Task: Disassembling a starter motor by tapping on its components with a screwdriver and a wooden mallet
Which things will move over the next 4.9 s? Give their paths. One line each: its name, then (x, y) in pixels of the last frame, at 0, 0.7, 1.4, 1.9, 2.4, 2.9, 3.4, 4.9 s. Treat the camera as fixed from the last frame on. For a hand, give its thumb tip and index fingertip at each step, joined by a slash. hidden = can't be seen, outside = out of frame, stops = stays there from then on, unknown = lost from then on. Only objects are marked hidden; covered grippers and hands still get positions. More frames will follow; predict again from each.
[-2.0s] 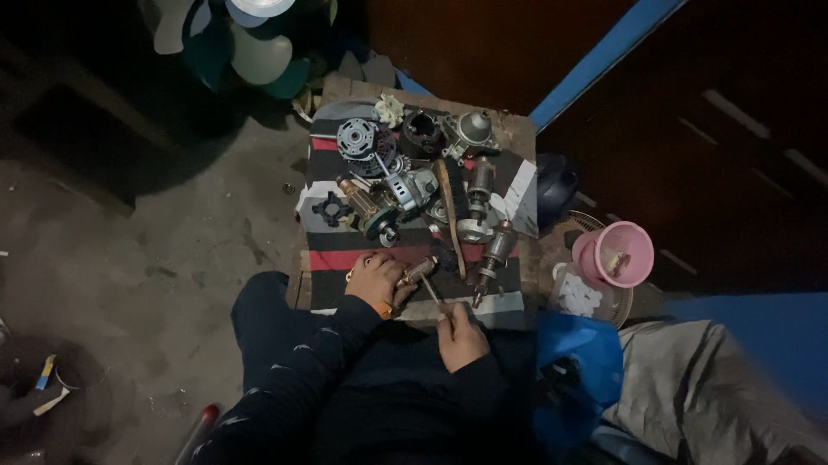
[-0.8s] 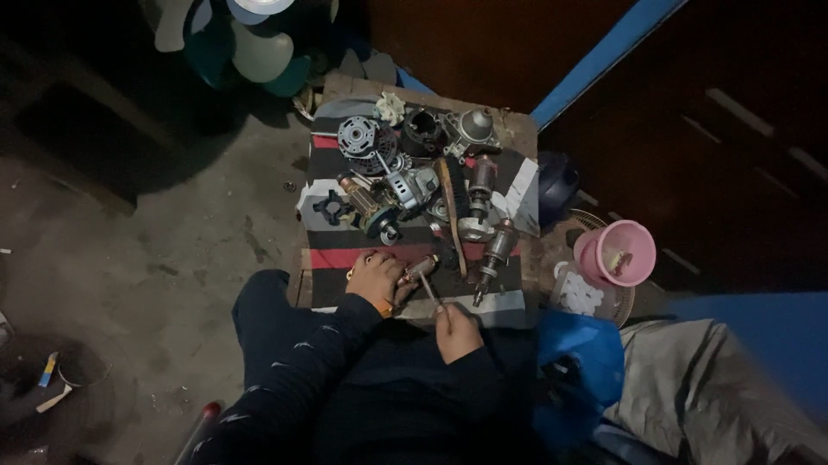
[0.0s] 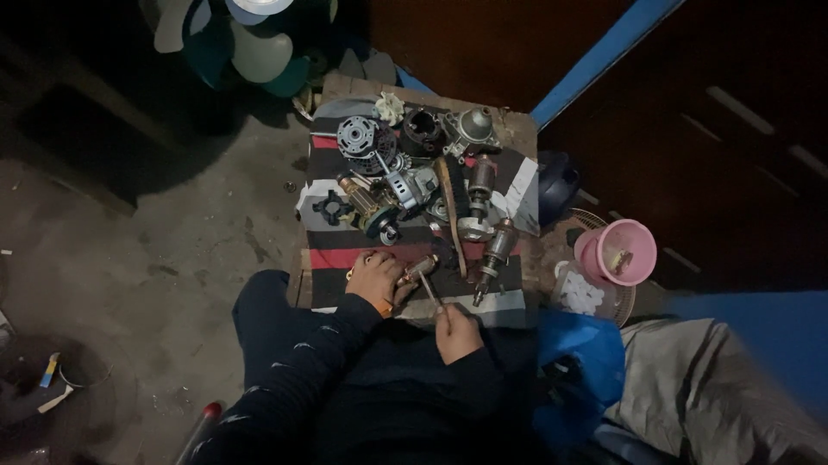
right hand: (442, 309)/(445, 334) (440, 312)/(441, 319) (446, 306)/(448, 327) (441, 302)/(442, 297) (439, 300)/(432, 289) (430, 299)/(428, 291) (422, 302)/(420, 298) (436, 304)/(431, 298)

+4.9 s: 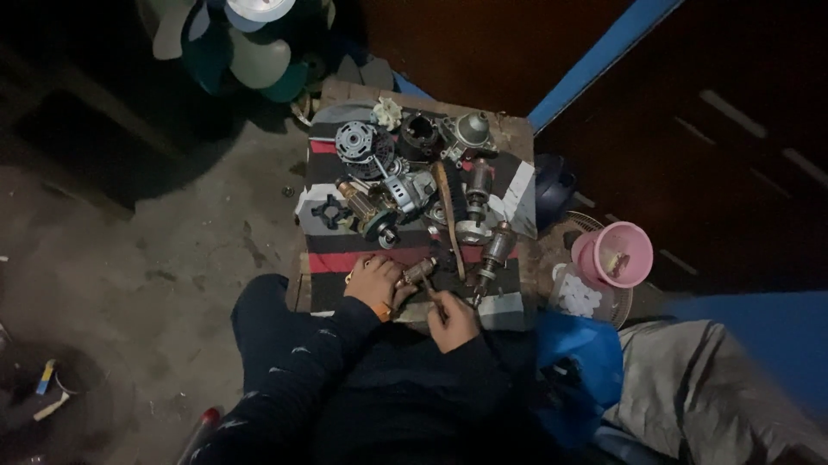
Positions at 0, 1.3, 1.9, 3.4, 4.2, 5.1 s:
thin metal screwdriver-like tool: (433, 297) (430, 290) (420, 292) (447, 281) (442, 283) (461, 239)
right hand: (436, 305)/(430, 299) (432, 296)/(427, 293) (423, 302)/(420, 300) (450, 297)/(450, 283) (444, 299)/(446, 287) (461, 249)/(461, 243)

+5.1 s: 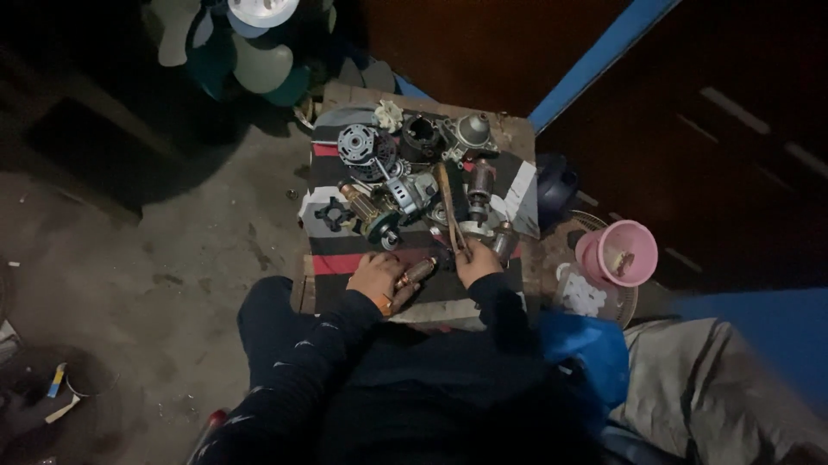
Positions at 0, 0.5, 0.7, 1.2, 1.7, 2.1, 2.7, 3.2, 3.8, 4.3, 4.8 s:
thin metal screwdriver-like tool: (461, 240) (465, 256) (467, 262) (472, 279) (462, 278) (453, 277) (440, 276) (442, 277) (440, 295) (440, 290) (435, 280)
wooden mallet-like brush: (449, 209) (450, 217) (417, 276) (450, 252) (448, 206) (450, 209) stops
right hand: (461, 250)/(462, 245) (449, 273)/(460, 263) (438, 317)/(442, 312) (467, 299)/(471, 304) (458, 249)/(472, 258) (460, 274)/(460, 274) (446, 293)/(440, 288) (444, 294)/(444, 287) (444, 316)/(436, 295) (445, 310)/(435, 292) (437, 293)/(431, 279)

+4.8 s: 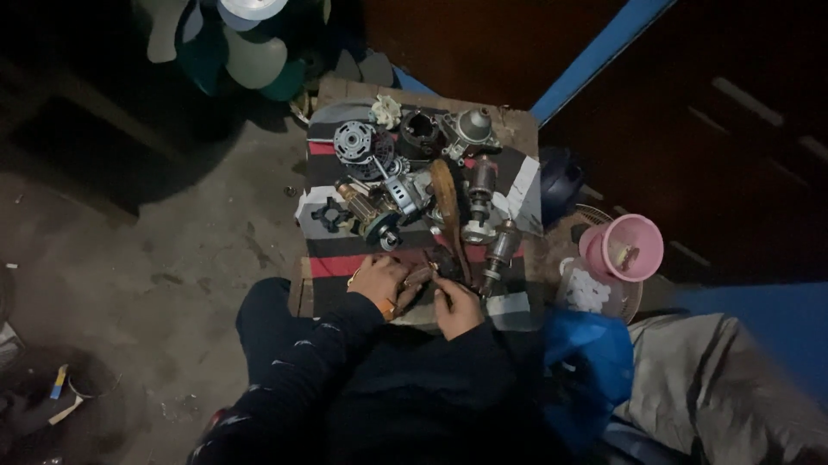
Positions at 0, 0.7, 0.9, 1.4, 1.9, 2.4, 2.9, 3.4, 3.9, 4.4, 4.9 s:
thin metal screwdriver-like tool: (437, 279) (441, 282) (445, 291) (441, 292) (437, 298) (436, 283) (432, 297) (435, 283) (440, 286) (426, 299) (430, 298)
right hand: (440, 292)/(434, 278) (447, 297)/(437, 280) (455, 317)/(447, 300) (449, 312)/(439, 294) (440, 321)/(439, 304) (442, 301)/(436, 288) (436, 315)/(430, 298) (439, 299)/(431, 287) (446, 308)/(440, 291) (432, 316)/(423, 301) (432, 315)/(428, 296)

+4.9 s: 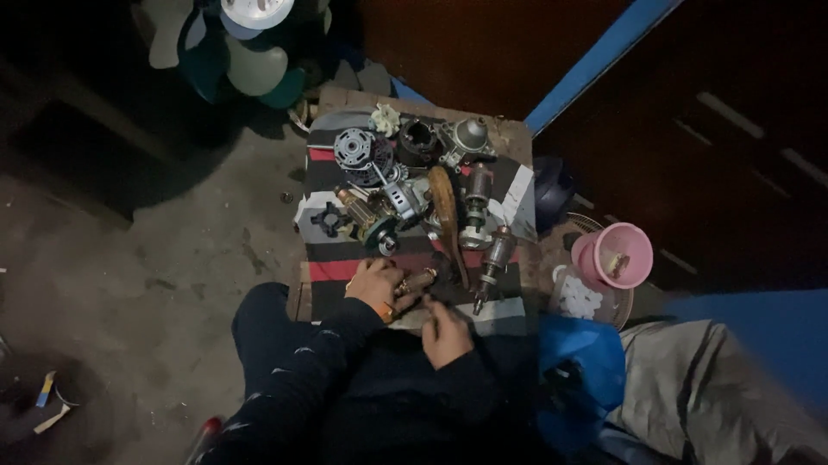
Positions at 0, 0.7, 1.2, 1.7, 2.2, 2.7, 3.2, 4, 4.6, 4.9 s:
thin metal screwdriver-like tool: (427, 302) (425, 300) (427, 295) (423, 303) (423, 301) (433, 296) (436, 295) (434, 294) (440, 291) (435, 283)
right hand: (429, 319)/(425, 300) (429, 315)/(420, 299) (429, 309)/(426, 294) (429, 327)/(424, 311) (426, 321)/(420, 304) (437, 313)/(431, 298) (439, 313)/(434, 297) (440, 320)/(435, 299) (443, 310)/(438, 292) (441, 302)/(438, 287)

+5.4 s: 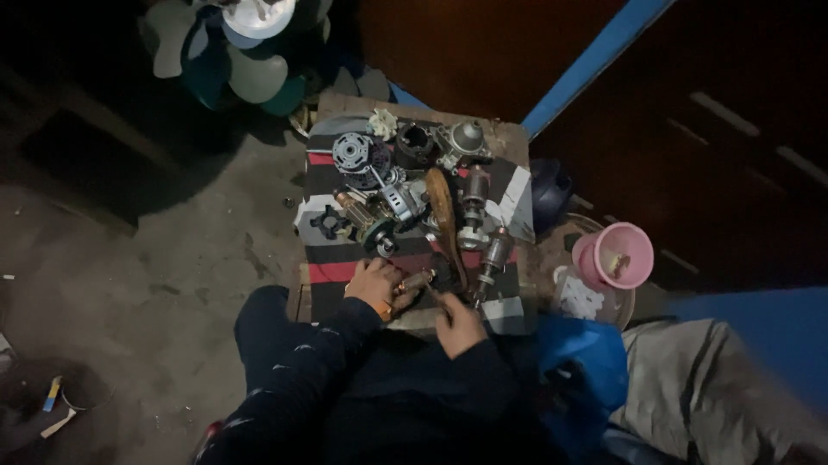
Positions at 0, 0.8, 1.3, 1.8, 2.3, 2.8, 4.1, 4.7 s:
thin metal screwdriver-like tool: (437, 296) (436, 286) (431, 280) (432, 280) (437, 292) (433, 280) (428, 277) (426, 292)
right hand: (441, 316)/(437, 300) (440, 304)/(436, 290) (438, 302)/(433, 288) (442, 300)/(435, 291) (446, 308)/(439, 298) (439, 292)/(433, 284) (434, 295)/(429, 288) (429, 309)/(424, 297)

